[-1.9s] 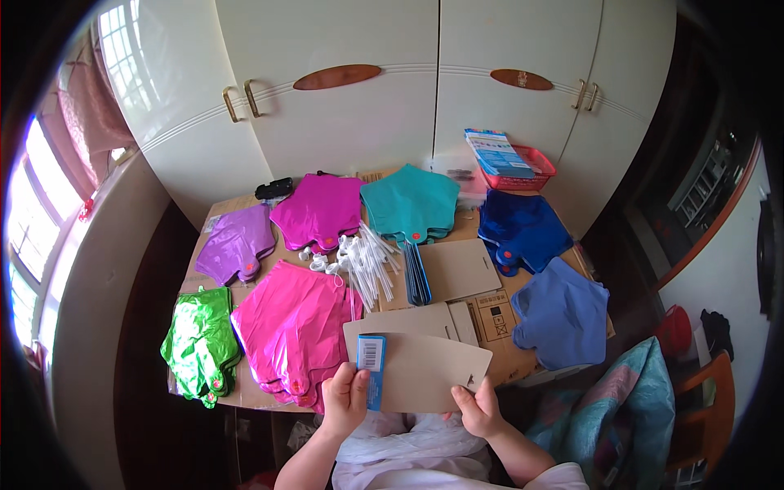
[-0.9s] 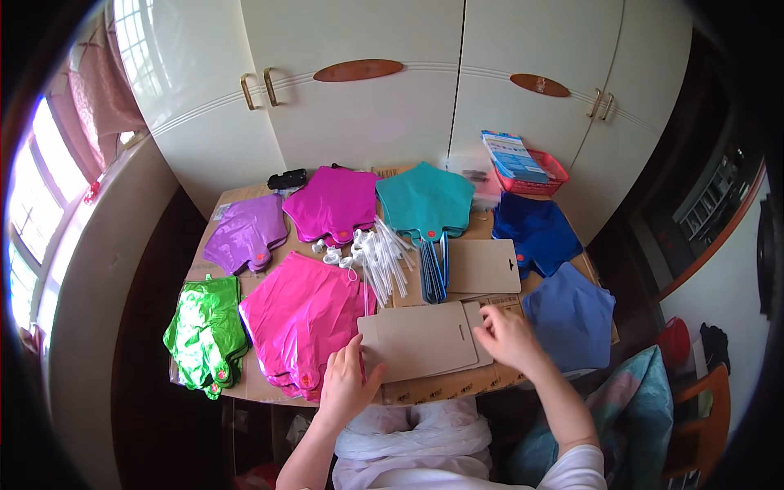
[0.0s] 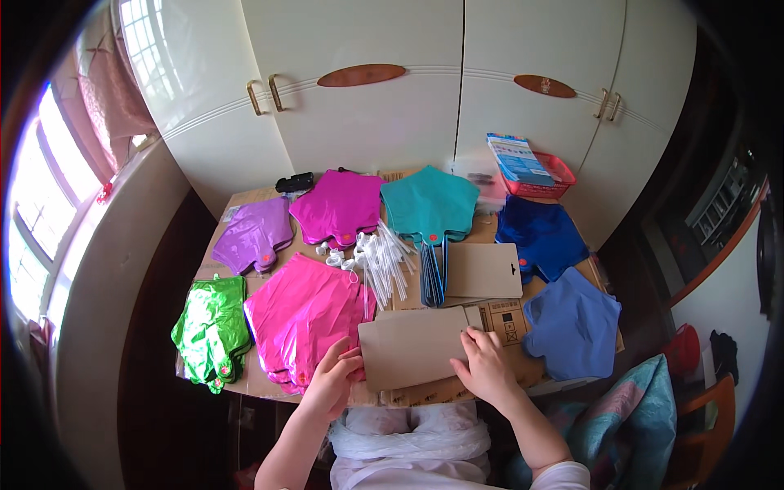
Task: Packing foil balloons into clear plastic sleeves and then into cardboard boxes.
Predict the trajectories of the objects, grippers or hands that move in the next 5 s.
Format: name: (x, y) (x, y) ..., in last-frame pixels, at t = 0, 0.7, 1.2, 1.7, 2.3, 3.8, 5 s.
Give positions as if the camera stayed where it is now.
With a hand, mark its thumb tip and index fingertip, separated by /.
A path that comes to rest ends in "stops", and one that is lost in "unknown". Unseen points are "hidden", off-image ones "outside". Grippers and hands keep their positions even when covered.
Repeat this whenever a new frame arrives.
cardboard backing card with blue flap: (415, 347) (421, 340) (416, 373) (422, 353) (401, 372) (441, 425) (484, 272)
left hand: (355, 358)/(352, 337) (378, 350)/(380, 336) (366, 373)/(377, 356) (383, 361)/(396, 349) (369, 348)/(368, 327) (408, 421)/(391, 421) (416, 303)/(408, 287)
right hand: (455, 360)/(465, 334) (467, 342)/(467, 321) (456, 386)/(452, 375) (454, 357)/(449, 344) (423, 398)/(417, 378) (439, 397)/(450, 396) (493, 243)/(497, 236)

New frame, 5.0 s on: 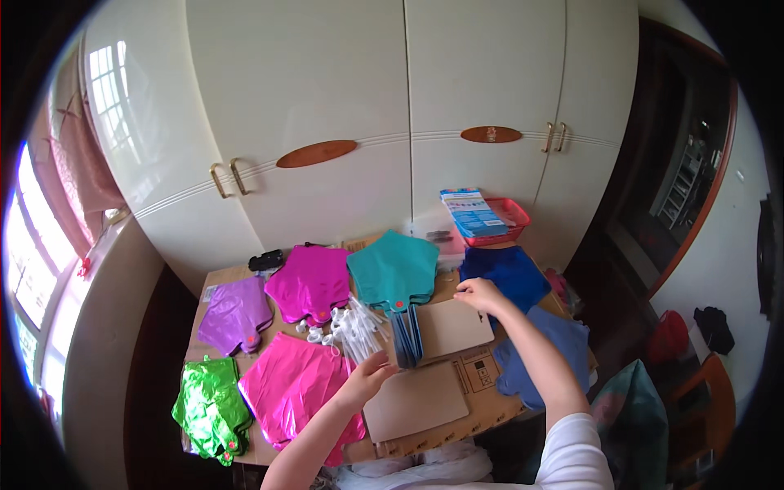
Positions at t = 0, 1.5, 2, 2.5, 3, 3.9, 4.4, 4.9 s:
stack of magenta star foil balloons: (309, 283) (309, 283) (309, 283) (312, 282) (307, 285) (293, 288) stops
stack of teal star foil balloons: (393, 269) (393, 269) (393, 269) (393, 269) (388, 273) (375, 274) stops
left hand: (393, 367)/(383, 351) (268, 328)/(265, 310) (258, 330)/(262, 317) (297, 305)/(281, 300) (291, 304)/(277, 305) (278, 309)/(264, 312) (275, 317)/(263, 316) (271, 314)/(261, 305)
right hand: (457, 297)/(460, 289) (457, 334)/(461, 305) (446, 339)/(447, 312) (382, 295)/(380, 282) (419, 264)/(429, 262) (409, 280)/(423, 258) (402, 281)/(414, 263) (440, 329)/(439, 305)

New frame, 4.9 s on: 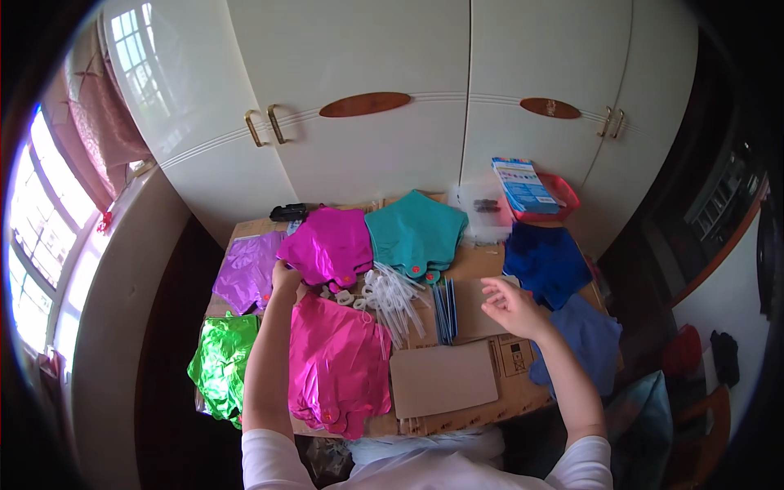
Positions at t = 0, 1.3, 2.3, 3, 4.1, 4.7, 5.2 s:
stack of folded cards with blue flaps: (466, 310) (459, 303) (462, 302) (476, 282) (476, 283) (479, 269) (486, 269)
left hand: (301, 270)/(291, 259) (424, 304)/(402, 288) (428, 305)/(412, 295) (455, 287)/(430, 274) (466, 296)/(431, 279) (464, 279)/(437, 261) (484, 280)/(451, 267)
right hand: (484, 306)/(485, 280) (509, 293)/(503, 266) (505, 286)/(497, 279) (507, 274)/(501, 263) (510, 259)/(507, 251) stops

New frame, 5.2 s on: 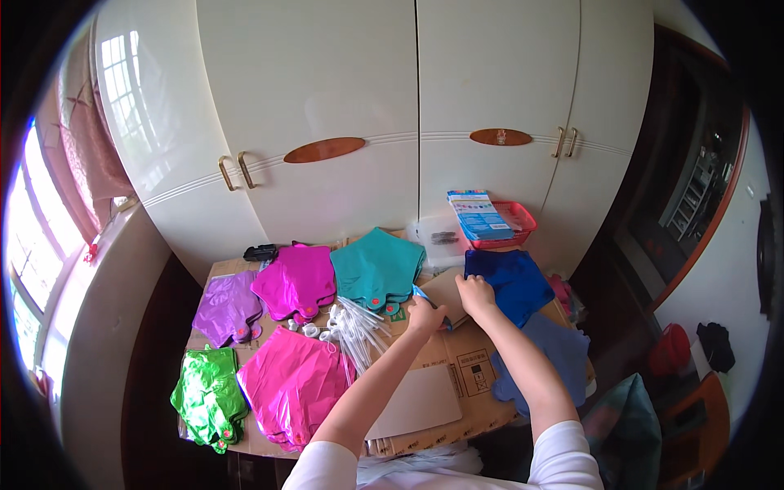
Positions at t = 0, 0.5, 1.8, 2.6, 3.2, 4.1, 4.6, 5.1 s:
cardboard backing card with blue flap: (416, 402) (416, 402) (415, 396) (411, 398) (398, 403) outside outside (328, 444)
left hand: (446, 308)/(414, 298) (383, 381)/(376, 354) (378, 416)/(377, 403) (377, 403)/(373, 390) (371, 419)/(372, 410) outside outside (297, 439)/(297, 424)
right hand: (467, 290)/(464, 283) (451, 353)/(454, 329) (458, 385)/(460, 361) (458, 386)/(462, 363) (446, 386)/(440, 382) (274, 489)/(270, 480) (298, 483)/(293, 470) (354, 458)/(341, 439)

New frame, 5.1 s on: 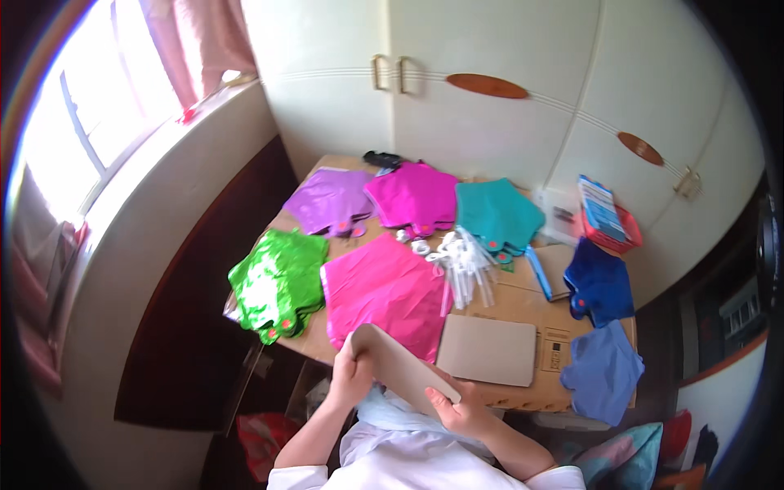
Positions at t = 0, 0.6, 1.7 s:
cardboard backing card with blue flap: (402, 369) (483, 361) (524, 279)
left hand: (366, 354)/(375, 338) (447, 316)/(453, 320) (513, 272)/(506, 275)
right hand: (428, 392)/(422, 368) (501, 374)/(495, 356) (541, 286)/(543, 276)

